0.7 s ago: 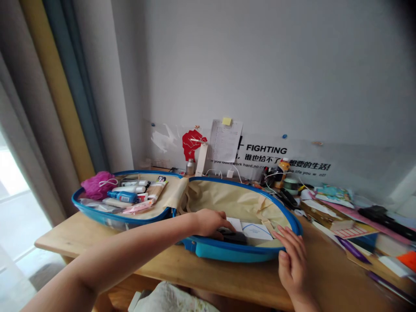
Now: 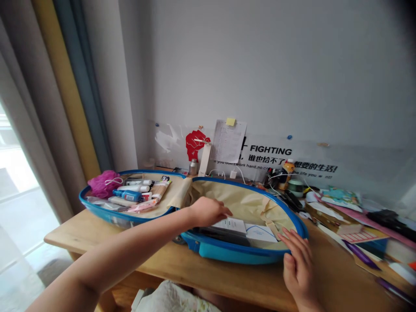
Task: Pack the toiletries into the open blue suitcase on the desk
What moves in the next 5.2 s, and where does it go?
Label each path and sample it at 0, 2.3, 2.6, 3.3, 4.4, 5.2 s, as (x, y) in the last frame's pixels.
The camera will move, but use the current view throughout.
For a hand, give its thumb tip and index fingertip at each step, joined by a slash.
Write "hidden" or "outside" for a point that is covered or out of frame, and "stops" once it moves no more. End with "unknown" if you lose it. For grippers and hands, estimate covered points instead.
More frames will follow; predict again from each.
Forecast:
small blue bottle: (129, 196) (142, 191) (173, 192) (236, 195) (253, 217) (245, 215)
left hand: (223, 217)/(229, 214) (147, 187)/(141, 183) unknown

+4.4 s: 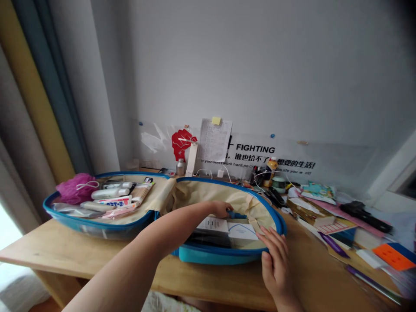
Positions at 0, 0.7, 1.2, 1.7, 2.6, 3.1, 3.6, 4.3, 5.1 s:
white spray bottle: (112, 193) (112, 193) (112, 193) (111, 193) (205, 198) (196, 210) stops
clear bottle with white cap: (118, 185) (118, 185) (118, 185) (118, 185) (118, 185) (118, 185) (118, 185) (117, 185) (201, 191)
left hand: (227, 217)/(232, 210) (129, 178)/(134, 176) (102, 199)/(111, 188) (106, 198)/(111, 189) (196, 202)/(200, 196) (189, 213)/(193, 209) (187, 189)/(190, 191) (104, 194)/(116, 188) (192, 197)/(194, 188)

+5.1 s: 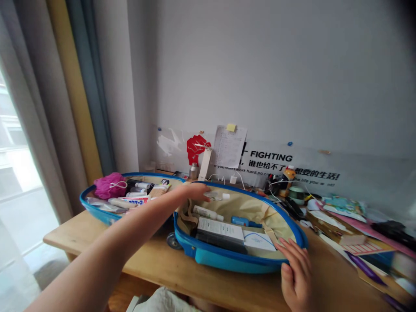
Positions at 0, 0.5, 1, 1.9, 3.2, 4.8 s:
clear bottle with white cap: (218, 196) (216, 206) (215, 207) stops
toothpaste tube: (135, 201) (135, 201) (135, 201) (135, 201) (156, 170) (244, 214)
left hand: (206, 201)/(209, 193) (207, 210)/(210, 207) unknown

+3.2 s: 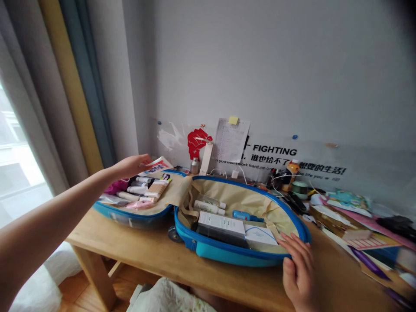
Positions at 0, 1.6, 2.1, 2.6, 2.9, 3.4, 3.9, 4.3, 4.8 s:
toothpaste tube: (156, 165) (245, 209) stops
pack of cotton swabs: (157, 188) (157, 188) (157, 188) (195, 184) (223, 181) (266, 236) (268, 237) (268, 240) (265, 241)
left hand: (153, 167)/(150, 166) (228, 183)/(230, 185) (173, 167)/(159, 175) unknown

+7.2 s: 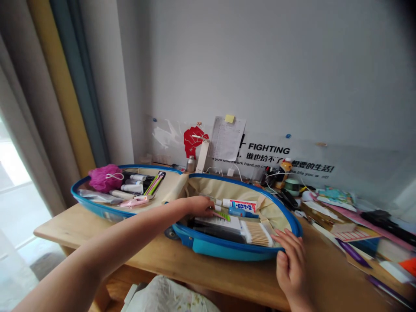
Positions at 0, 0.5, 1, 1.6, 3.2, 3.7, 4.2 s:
left hand: (210, 216)/(212, 211) (209, 218)/(212, 213) (213, 216)/(213, 213) (209, 218)/(212, 212) (156, 189)/(153, 186) (160, 192)/(157, 186) unknown

